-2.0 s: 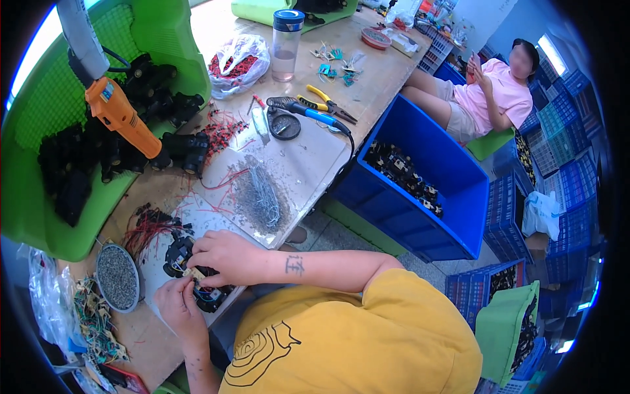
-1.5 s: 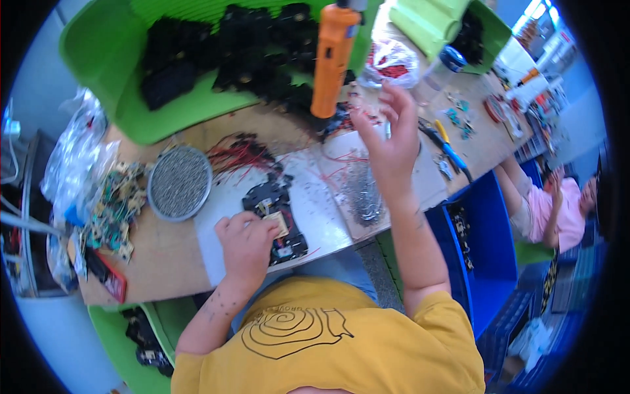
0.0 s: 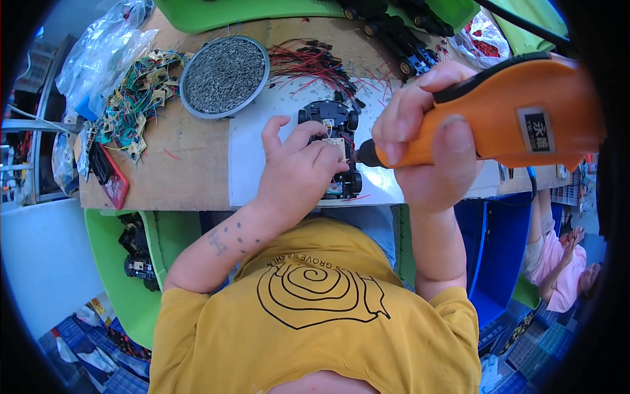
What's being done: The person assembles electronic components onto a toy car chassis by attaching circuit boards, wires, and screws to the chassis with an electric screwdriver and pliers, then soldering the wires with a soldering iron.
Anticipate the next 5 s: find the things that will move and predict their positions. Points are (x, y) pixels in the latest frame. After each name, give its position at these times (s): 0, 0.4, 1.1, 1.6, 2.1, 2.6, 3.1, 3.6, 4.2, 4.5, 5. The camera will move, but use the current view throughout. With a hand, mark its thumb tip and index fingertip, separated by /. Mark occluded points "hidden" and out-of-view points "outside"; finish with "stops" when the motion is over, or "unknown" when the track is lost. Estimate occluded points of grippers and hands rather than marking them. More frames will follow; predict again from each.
orange electric screwdriver: (487, 118) (477, 118) (483, 91) (505, 83) (481, 78) (471, 74) (465, 44) (493, 28) (522, 9) stops
black toy car chassis with beige circuit board: (331, 150) (330, 149) (331, 150) (331, 150) (329, 150) (330, 149) (336, 148) (317, 153) (225, 142) (94, 215) hidden
left hand: (337, 165)/(331, 159) (334, 171)/(328, 161) (333, 161)/(335, 147) (337, 165)/(316, 154) (334, 164)/(317, 153) (335, 169)/(313, 145) (344, 173)/(326, 139) (313, 162)/(304, 134) (210, 155)/(194, 138) (86, 218)/(88, 221) (123, 278)/(128, 275)
right hand: (456, 129)/(421, 70) (445, 127)/(413, 81) (447, 95)/(408, 56) (416, 94)/(384, 45) (420, 81)/(386, 43) (410, 68)/(390, 39) (355, 67)/(358, 45) (382, 32)/(418, 5) (346, 146)/(358, 120) (327, 166)/(324, 148) (385, 102)/(405, 77)

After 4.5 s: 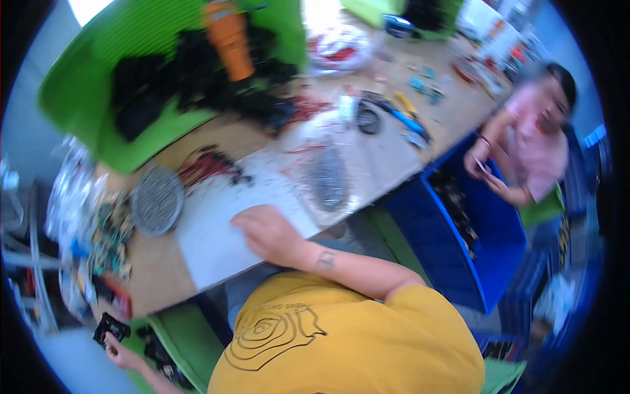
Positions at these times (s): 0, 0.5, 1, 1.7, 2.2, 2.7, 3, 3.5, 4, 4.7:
black toy car chassis: (268, 110) (268, 110) (263, 106) (242, 215) (225, 235) (226, 235) (225, 239) (225, 226) (230, 224) (230, 222)
red and black wire with connector: hidden hidden hidden hidden (251, 177) (260, 188) (254, 175) (234, 228) (227, 233) (225, 236)
left hand: (106, 334)/(108, 338) (159, 386)/(163, 384) (107, 283)/(100, 280) (248, 229)/(246, 212) (224, 240)/(219, 223) (220, 241)/(215, 226) (217, 245)/(214, 232) (220, 239)/(216, 221) (228, 243)/(222, 224) (228, 242)/(221, 221)
right hand: (250, 234)/(235, 224) (269, 165)/(271, 137) (260, 128)/(267, 102) (258, 255)/(254, 208) (255, 182)/(259, 171) (268, 197)/(271, 188) (260, 182)/(267, 178) (252, 226)/(246, 220) (242, 239)/(237, 235) (241, 238)/(238, 236)

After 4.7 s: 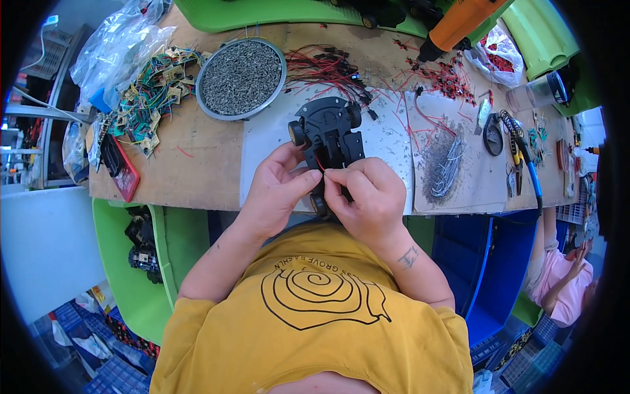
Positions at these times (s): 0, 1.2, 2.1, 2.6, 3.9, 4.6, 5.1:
black toy car chassis: (330, 151) (341, 170) (341, 170) (341, 170) (364, 166) (353, 178) (343, 162)
red and black wire with connector: (320, 165) (370, 139) (341, 144) (348, 140) hidden hidden (352, 133)
small switch with red wires: hidden hidden hidden (421, 99) (393, 125) (359, 125) (355, 183)
left hand: (318, 174)/(315, 142) (339, 134)/(337, 127) (342, 149)/(341, 133) (348, 142)/(344, 140) (379, 139)/(383, 120) (355, 135)/(365, 119) (336, 220)/(330, 185)
right hand: (336, 178)/(340, 176) (372, 151)/(373, 141) (352, 160)/(348, 149) (419, 107)/(426, 104) (413, 116)/(409, 112) (367, 136)/(368, 129) (366, 189)/(368, 181)

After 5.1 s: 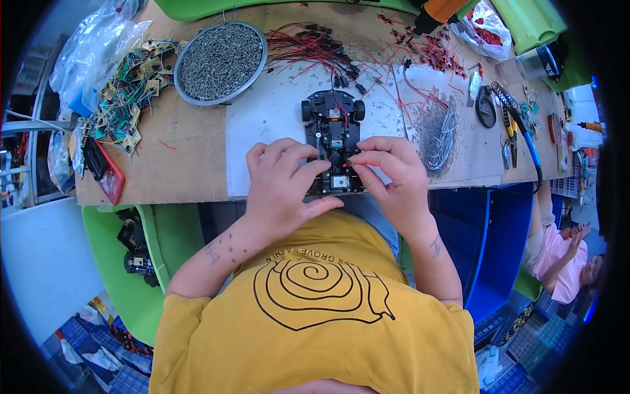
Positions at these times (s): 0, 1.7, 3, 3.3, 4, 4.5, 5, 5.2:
orange electric screwdriver: (442, 10) (442, 10) outside outside outside outside (479, 86) (480, 109)
left hand: (330, 202)/(322, 166) (280, 156)/(269, 127) (253, 98)/(253, 91) (293, 104)/(289, 96) (303, 100)/(292, 95) (309, 129)/(310, 117) (314, 176)/(316, 170) (326, 188)/(327, 183)
right hand: (361, 167)/(361, 158) (380, 89)/(381, 77) outside outside outside (348, 8)/outside (501, 84)/(419, 42) (481, 120)/(410, 71)

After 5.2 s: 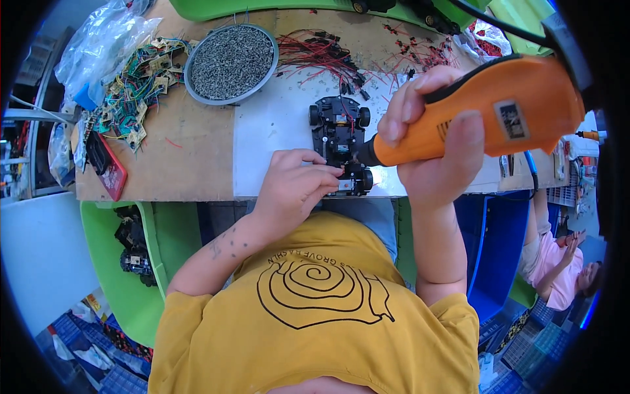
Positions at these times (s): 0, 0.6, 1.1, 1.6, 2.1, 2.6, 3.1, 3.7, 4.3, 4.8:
orange electric screwdriver: (477, 113) (469, 124) (482, 124) (475, 121) (469, 125) (461, 126) (482, 153) (464, 145) (487, 58) (470, 58)
blue soldering iron: (531, 163) (531, 163) (531, 163) (531, 163) (531, 163) (531, 163) (531, 163) (531, 163) (531, 163) (524, 148)
left hand: (329, 191)/(330, 185) (329, 190)/(331, 184) (332, 163)/(331, 154) (323, 177)/(329, 167) (329, 191)/(341, 181) (330, 191)/(337, 179) (343, 184)/(331, 178) (344, 195)/(334, 170) (333, 102)/(325, 85) (353, 140)/(359, 131)
right hand: (479, 121)/(415, 79) (457, 133)/(409, 89) (491, 138)/(412, 78) (478, 130)/(420, 84) (425, 128)/(421, 90) (445, 133)/(400, 102) (484, 182)/(415, 119) (447, 161)/(404, 116) (464, 89)/(479, 46) (515, 143)/(517, 134)

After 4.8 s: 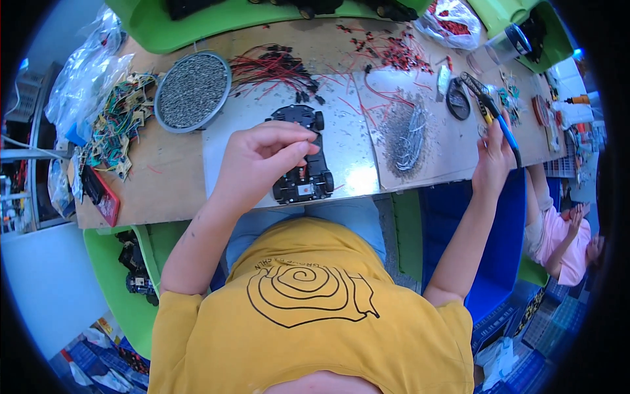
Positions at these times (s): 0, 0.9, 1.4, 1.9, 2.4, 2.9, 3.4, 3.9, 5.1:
orange electric screwdriver: (418, 41) (397, 50) stops
red and black wire with connector: (288, 135) (307, 147) (297, 154) (294, 158) (295, 156) (296, 158) (295, 153) (295, 153) hidden
blue soldering iron: (503, 126) (447, 196) (422, 204) (379, 209) (368, 176) (356, 169) (373, 155) (366, 159) (379, 165)
green circuit board: hidden hidden hidden hidden hidden hidden hidden (119, 127) (342, 162)
left hand: (306, 147)/(313, 137) (295, 166)/(295, 163) (294, 180)/(291, 176) (297, 184)/(292, 179) (297, 184)/(293, 181) (302, 181)/(294, 176) (250, 154)/(246, 147) (119, 130)/(115, 124) (316, 184)/(314, 176)
right hand: (495, 123)/(497, 113) (434, 183)/(440, 173) (412, 201)/(414, 184) (366, 213)/(370, 195) (348, 185)/(350, 159) (333, 176)/(337, 153) (352, 156)/(359, 137) (352, 157)/(353, 140) (353, 164)/(355, 147)

